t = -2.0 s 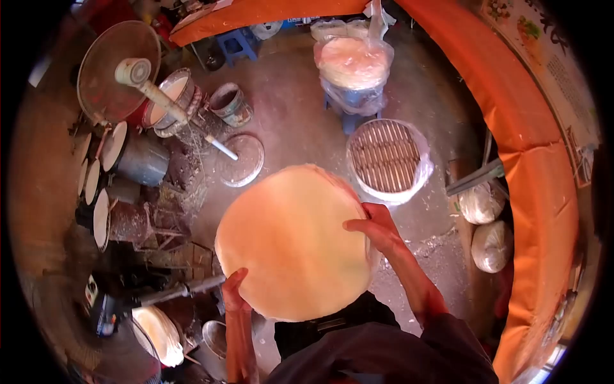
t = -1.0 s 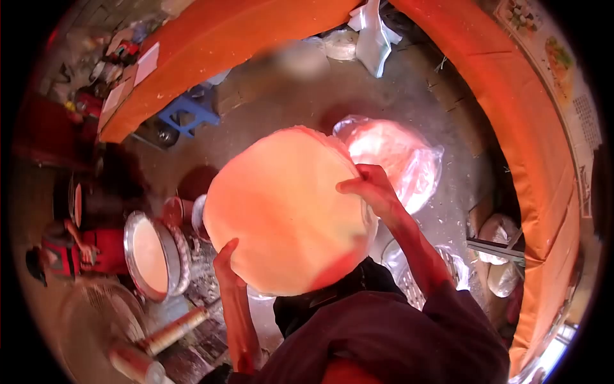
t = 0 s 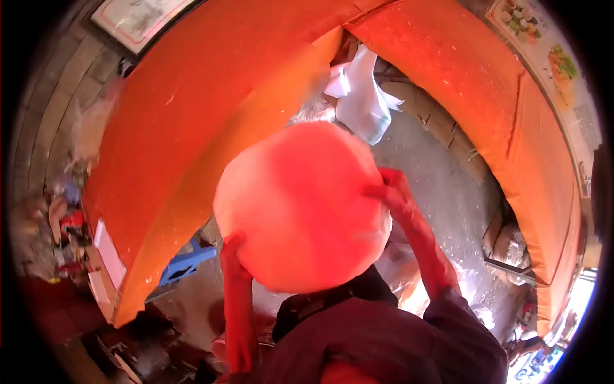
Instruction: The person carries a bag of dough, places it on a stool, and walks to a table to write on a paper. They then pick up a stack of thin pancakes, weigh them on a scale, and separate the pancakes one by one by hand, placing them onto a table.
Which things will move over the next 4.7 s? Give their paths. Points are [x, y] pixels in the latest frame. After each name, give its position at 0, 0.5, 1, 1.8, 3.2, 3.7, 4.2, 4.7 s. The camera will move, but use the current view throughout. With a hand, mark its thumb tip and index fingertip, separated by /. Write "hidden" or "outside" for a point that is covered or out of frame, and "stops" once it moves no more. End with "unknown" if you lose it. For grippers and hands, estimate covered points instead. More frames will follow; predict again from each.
stack of thin round pancakes: [302, 206] [324, 29] [291, 23] [291, 23] hidden hidden hidden hidden
left hand: [244, 232]/[250, 214] [269, 25]/[273, 24] [217, 202]/[221, 203] [190, 320]/[192, 318] [102, 277]/[99, 280] [98, 271]/[99, 275] stops
right hand: [366, 190]/[363, 183] outside [227, 119]/[222, 106] [172, 147]/[175, 140] [88, 280]/[89, 278] [88, 275]/[88, 273] [91, 278]/[92, 276] [94, 282]/[95, 281]

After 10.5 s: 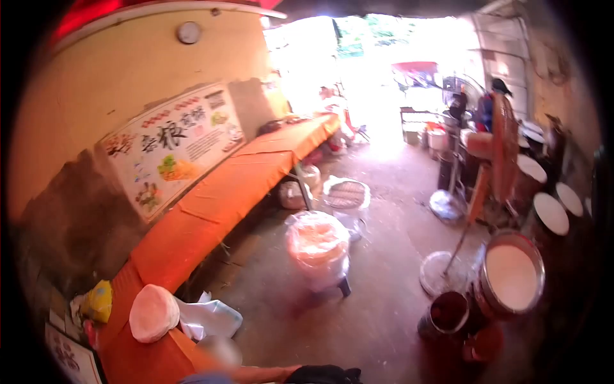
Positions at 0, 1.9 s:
left hand: [315, 366]/[316, 378] outside

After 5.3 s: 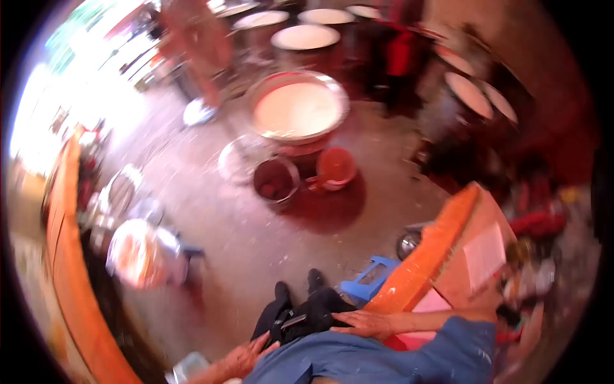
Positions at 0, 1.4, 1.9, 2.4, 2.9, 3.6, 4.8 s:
left hand: [264, 359]/[278, 343] outside/[201, 375] outside/[181, 370] outside outside outside outside
right hand: [358, 346]/[332, 328] [225, 348]/[200, 350] [171, 317]/[165, 332] [153, 346]/[156, 358] [141, 378]/outside outside outside

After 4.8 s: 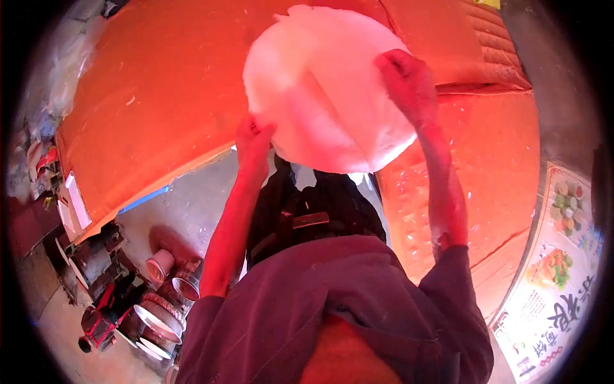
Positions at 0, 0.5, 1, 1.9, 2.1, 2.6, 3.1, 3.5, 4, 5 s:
single thin pancake: [326, 84] [474, 95] [487, 99] stops
single thin pancake: hidden hidden hidden [336, 95] [334, 94] [349, 80] [480, 52] [479, 60] stops
single thin pancake: hidden hidden hidden hidden hidden hidden hidden hidden [333, 93] [485, 130]
left hand: [272, 123]/[269, 116] [271, 132]/[275, 121] [288, 122]/[285, 105] [284, 114]/[286, 109] [283, 119]/[284, 114] [264, 135]/[269, 129] [269, 136]/[274, 126] [271, 135]/[273, 122] [300, 116]/[298, 114] [277, 126]/[282, 115]
right hand: [378, 62]/[377, 63] [542, 128]/[541, 128] [352, 125]/[357, 106] [320, 116]/[321, 126] [310, 118]/[312, 120] [370, 69]/[368, 78] [531, 78]/[532, 74] [461, 134]/[469, 114] [320, 111]/[321, 93] [491, 184]/[488, 184]

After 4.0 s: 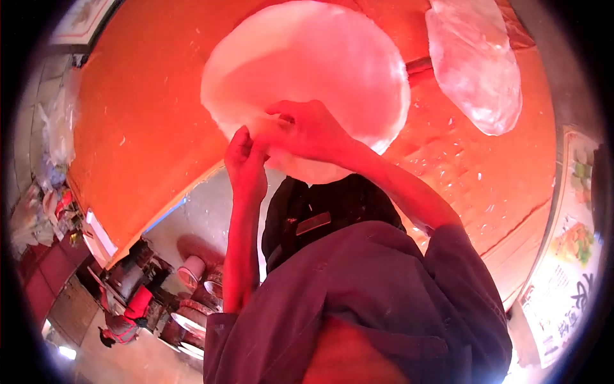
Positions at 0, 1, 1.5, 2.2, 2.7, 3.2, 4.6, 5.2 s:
single thin pancake: [303, 94] [491, 97] [498, 102] [498, 102] [498, 102] [498, 102] hidden hidden
single thin pancake: hidden hidden [306, 92] [305, 97] [414, 27] [505, 105] [512, 87] [512, 87]
single thin pancake: hidden hidden hidden hidden hidden hidden [464, 8] [454, 29]
left hand: [261, 137]/[260, 135] [244, 150]/[249, 135] [264, 130]/[262, 118] [253, 142]/[257, 142] [246, 152]/[251, 157] [268, 139]/[270, 142] [243, 156]/[249, 148] [246, 148]/[258, 133]
right hand: [279, 129]/[278, 106] [503, 160]/[500, 160] [283, 151]/[280, 120] [270, 145]/[281, 142] [480, 40]/[471, 41] [505, 82]/[504, 80] unknown

